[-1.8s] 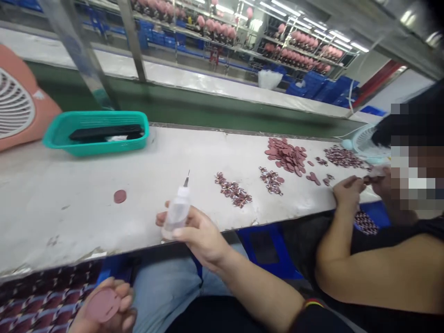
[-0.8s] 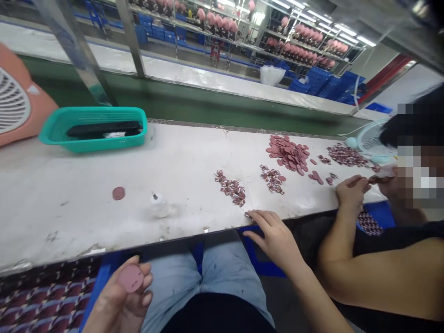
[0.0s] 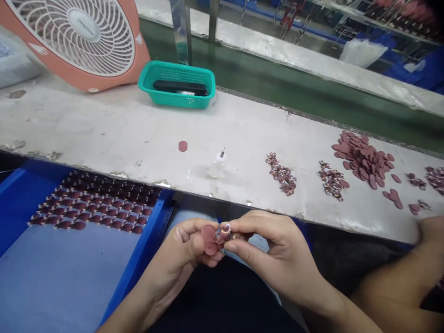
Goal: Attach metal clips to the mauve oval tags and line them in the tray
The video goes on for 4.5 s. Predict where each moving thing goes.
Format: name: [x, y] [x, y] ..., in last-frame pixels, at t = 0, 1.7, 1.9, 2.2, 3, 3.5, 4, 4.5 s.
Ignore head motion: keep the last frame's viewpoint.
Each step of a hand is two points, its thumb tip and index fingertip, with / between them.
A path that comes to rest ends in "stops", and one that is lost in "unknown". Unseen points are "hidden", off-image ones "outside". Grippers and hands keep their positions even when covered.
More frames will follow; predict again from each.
mauve oval tag: [209, 239] [210, 264] [209, 257] [206, 235] [203, 231] [194, 227] [167, 204] [116, 222]
metal clip with mauve strap: [224, 232] [217, 292] [215, 285] [208, 247] [200, 234] [182, 227] [120, 217] [25, 241]
left hand: [207, 234]/[217, 240] [215, 277]/[215, 256] [211, 269]/[217, 254] [210, 235]/[216, 236] [205, 223]/[213, 230] [192, 220]/[204, 227] [162, 220]/[170, 216] [102, 226]/[112, 226]
right hand: [225, 242]/[220, 232] [226, 288]/[191, 264] [227, 275]/[199, 260] [223, 251]/[211, 246] [213, 246]/[206, 235] [206, 235]/[195, 223] [185, 218]/[175, 212] [133, 250]/[123, 245]

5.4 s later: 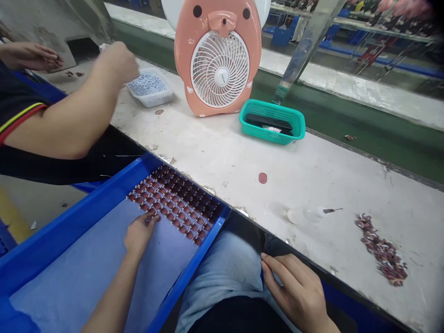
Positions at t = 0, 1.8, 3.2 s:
mauve oval tag: [151, 215] [165, 221] [165, 221]
metal clip with mauve strap: [146, 219] [160, 216] [160, 216]
mauve oval tag: [263, 178] [269, 246] [266, 280]
left hand: [159, 214]/[153, 215] [265, 248]/[279, 250] [267, 289]/[272, 272]

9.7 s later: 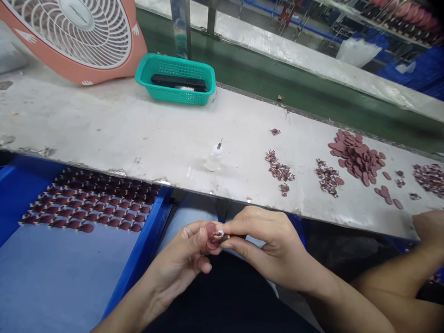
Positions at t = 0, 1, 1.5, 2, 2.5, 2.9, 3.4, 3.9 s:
mauve oval tag: [211, 234] [208, 236] [204, 235] [198, 234] [188, 231] [184, 233] [153, 211] [74, 249]
metal clip with mauve strap: [219, 236] [215, 250] [208, 252] [202, 244] [192, 230] [189, 233] [146, 225] [69, 257]
left hand: [210, 227]/[218, 235] [207, 238]/[215, 245] [203, 234]/[214, 240] [198, 228]/[209, 235] [179, 222]/[192, 233] [175, 225]/[188, 232] [146, 229]/[147, 228] [87, 236]/[91, 237]
right hand: [225, 240]/[213, 234] [223, 254]/[208, 248] [217, 252]/[202, 247] [210, 247]/[192, 239] [203, 238]/[192, 223] [195, 239]/[183, 226] [159, 228]/[148, 221] [153, 239]/[142, 235]

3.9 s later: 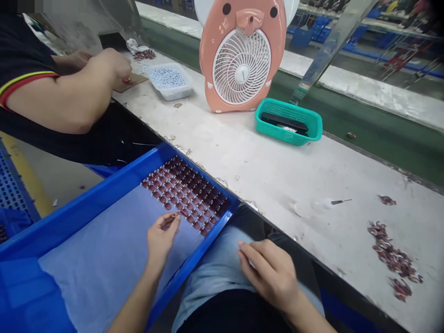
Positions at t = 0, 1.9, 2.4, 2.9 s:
right hand: [241, 252]/[238, 245] [395, 263]/[398, 281] [345, 251]/[381, 281] [392, 284]/[394, 304]

